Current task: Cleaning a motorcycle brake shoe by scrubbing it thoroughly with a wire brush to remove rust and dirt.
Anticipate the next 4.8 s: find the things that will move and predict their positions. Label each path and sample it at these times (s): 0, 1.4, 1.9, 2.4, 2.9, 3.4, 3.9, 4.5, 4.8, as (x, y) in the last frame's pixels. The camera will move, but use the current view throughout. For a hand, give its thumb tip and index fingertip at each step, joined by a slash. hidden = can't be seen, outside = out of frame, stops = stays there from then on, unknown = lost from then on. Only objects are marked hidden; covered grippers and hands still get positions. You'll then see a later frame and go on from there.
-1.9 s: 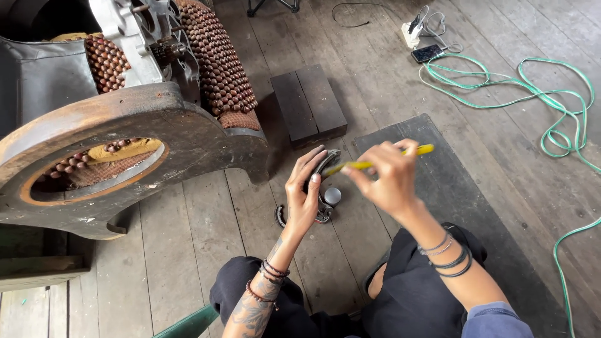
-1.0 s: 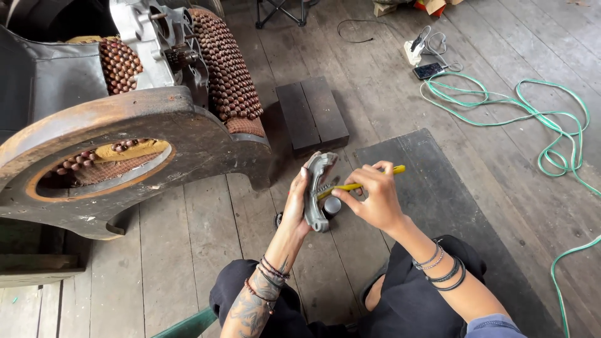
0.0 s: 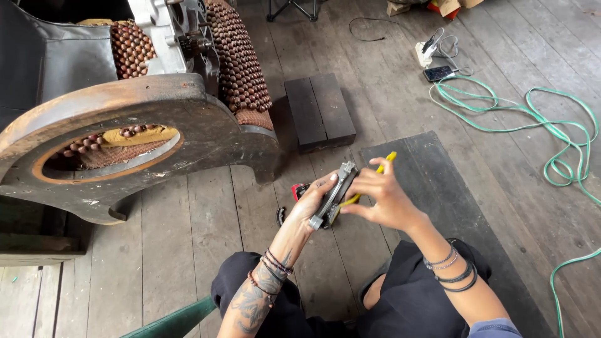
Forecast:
yellow-handled wire brush: (364, 186) (374, 181) (371, 180) (365, 186) (376, 177) (380, 179) (350, 186) (356, 192) (354, 201)
left hand: (334, 175)/(344, 168) (328, 175)/(335, 168) (326, 175)/(331, 165) (325, 171)/(333, 162) (322, 165)/(330, 162) (326, 168)/(334, 169) (319, 165)/(328, 165) (332, 170)/(338, 167) (331, 169)/(337, 170)
right hand: (342, 204)/(354, 192) (346, 200)/(358, 190) (345, 198)/(355, 190) (340, 202)/(352, 193) (348, 193)/(358, 186) (352, 190)/(364, 185) (346, 181)/(348, 190) (350, 181)/(349, 192) (345, 184)/(343, 194)

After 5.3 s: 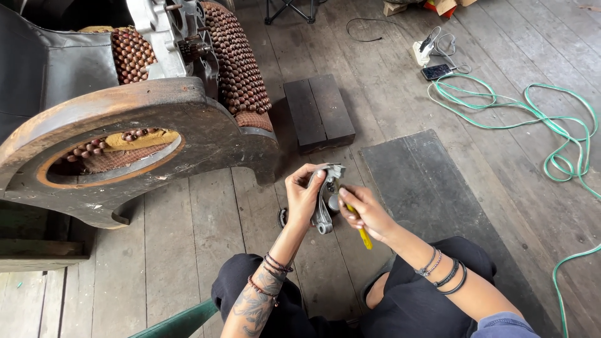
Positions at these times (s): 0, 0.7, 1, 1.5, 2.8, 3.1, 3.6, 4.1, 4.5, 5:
curved silver brake shoe: (322, 197) (321, 204) (319, 200) (329, 192) (334, 190) (335, 192) (340, 188) (341, 198) (337, 190) (339, 183)
yellow-handled wire brush: (353, 212) (358, 194) (354, 207) (374, 179) (394, 168) (391, 173) (385, 175) (401, 170) (404, 167) (411, 166)
left hand: (327, 171)/(328, 173) (333, 178)/(341, 175) (317, 168)/(330, 174) (322, 158)/(327, 162) (333, 168)/(347, 156) (332, 168)/(348, 158) (332, 168)/(348, 146) (346, 174)/(358, 160) (348, 174)/(354, 152) (345, 174)/(348, 147)
right hand: (339, 190)/(340, 204) (338, 209)/(345, 201) (337, 227)/(344, 219) (356, 181)/(361, 181) (367, 175)/(375, 172) (360, 177)/(370, 176) (358, 181)/(367, 178) (369, 179)/(379, 177) (371, 170)/(380, 170) (373, 167)/(382, 168)

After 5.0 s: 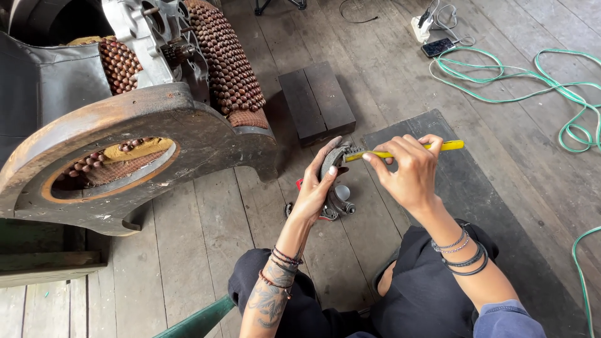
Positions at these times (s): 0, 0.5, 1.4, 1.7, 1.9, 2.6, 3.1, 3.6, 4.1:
curved silver brake shoe: (330, 175) (329, 173) (324, 173) (321, 176) (314, 174) (317, 178) (314, 173) (316, 170) (319, 174)
yellow-handled wire brush: (402, 151) (402, 147) (381, 158) (366, 168) (362, 184) (361, 179) (369, 181) stops
left hand: (335, 165)/(337, 137) (335, 167)/(337, 138) (332, 167)/(334, 139) (325, 165)/(331, 137) (319, 162)/(326, 135) (319, 164)/(329, 137) (322, 160)/(328, 139) (333, 169)/(331, 143) (335, 179)/(337, 146)
right hand: (364, 155)/(373, 155) (363, 156)/(372, 155) (350, 168)/(357, 168) (342, 178)/(350, 179) (344, 197)/(348, 193) (337, 191)/(343, 187) (344, 194)/(350, 189) (341, 192)/(348, 187) (346, 193)/(352, 188)

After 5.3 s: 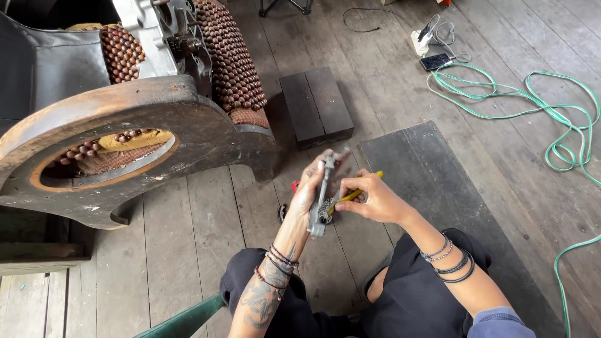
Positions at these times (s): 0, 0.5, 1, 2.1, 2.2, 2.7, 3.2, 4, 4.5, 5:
curved silver brake shoe: (321, 193) (329, 201) (325, 184) (326, 201) (328, 199) (326, 198) (328, 212) (326, 191) (316, 179) (360, 172)
yellow-handled wire brush: (353, 194) (356, 199) (353, 194) (387, 173) (397, 168) (407, 156) (387, 170) (394, 157) (369, 191) (406, 157)
left hand: (322, 164)/(332, 151) (334, 170)/(344, 160) (328, 158)/(333, 153) (331, 166)/(337, 152) (331, 167)/(337, 152) (330, 166)/(337, 151) (346, 176)/(351, 168) (321, 158)/(342, 159) (289, 153)/(293, 139) (332, 169)/(330, 150)
right hand: (335, 205)/(345, 199) (340, 214)/(351, 214) (336, 208)/(344, 207) (352, 181)/(366, 178) (355, 174)/(371, 173) (383, 153)/(393, 159) (353, 184)/(377, 177) (388, 154)/(385, 165) (342, 182)/(344, 174) (389, 153)/(389, 143)

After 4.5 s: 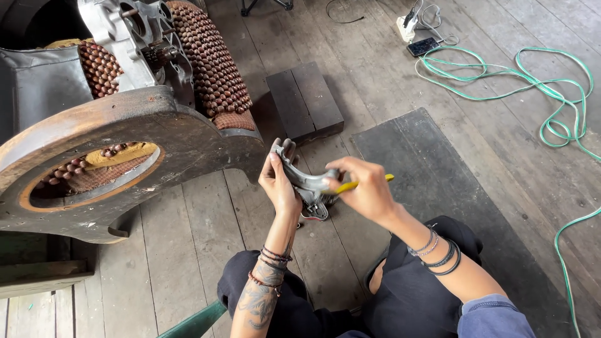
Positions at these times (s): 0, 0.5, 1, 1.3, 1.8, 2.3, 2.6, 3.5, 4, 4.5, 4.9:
curved silver brake shoe: (302, 177) (346, 166) (335, 167) (328, 157) (317, 155) (356, 177) (335, 190) (316, 164) (319, 167) (326, 169) (329, 169)
yellow-handled wire brush: (355, 185) (390, 147) (383, 169) (379, 167) (367, 178) (416, 163) (383, 165) (366, 191) (357, 206) (378, 165) (368, 168)
left hand: (273, 153)/(277, 139) (318, 165)/(315, 147) (310, 160)/(314, 156) (307, 156)/(301, 147) (313, 159)/(296, 144) (299, 164)/(347, 164) (279, 200)/(351, 153) (307, 200)/(305, 131) (300, 198)/(307, 133) (290, 191)/(322, 135) (310, 203)/(326, 136)
right hand: (327, 179)/(329, 170) (373, 144)/(373, 135) (358, 156)/(366, 152) (353, 156)/(361, 150) (340, 166)/(349, 159) (379, 149)/(378, 145) (357, 151)/(355, 148) (332, 194)/(324, 159) (323, 214)/(318, 182) (343, 189)/(359, 165) (333, 190)/(353, 177)

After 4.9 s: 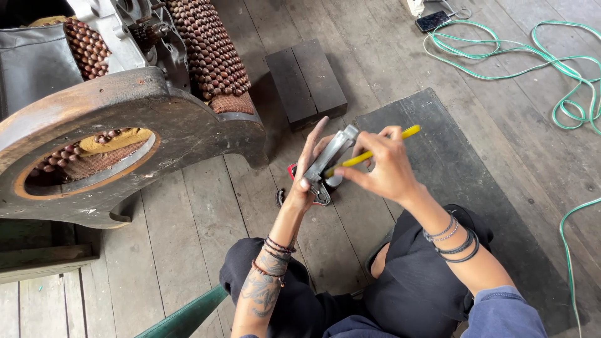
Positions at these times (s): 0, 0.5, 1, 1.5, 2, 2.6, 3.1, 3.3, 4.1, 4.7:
curved silver brake shoe: (329, 155) (323, 155) (329, 155) (327, 168) (333, 169) (331, 167) (335, 170) (333, 167) (329, 164) (322, 149)
yellow-handled wire brush: (370, 154) (372, 150) (406, 131) (414, 127) (422, 122) (419, 120) (404, 130) (434, 115) (402, 121) (384, 143)
left hand: (308, 190)/(326, 119) (293, 183)/(317, 119) (325, 192)/(316, 123) (365, 211)/(306, 120) (365, 212)/(323, 126) (365, 212)/(318, 125) (364, 210)/(322, 126) (362, 211)/(321, 126) (332, 212)/(305, 119) (284, 181)/(314, 117)
right hand: (333, 177)/(354, 163) (329, 168)/(356, 157) (355, 143)/(384, 136) (373, 129)/(397, 126) (372, 129)/(393, 125) (387, 118)/(405, 120) (370, 139)/(389, 131) (389, 115)/(412, 114) (378, 130)/(384, 123) (355, 142)/(362, 138)

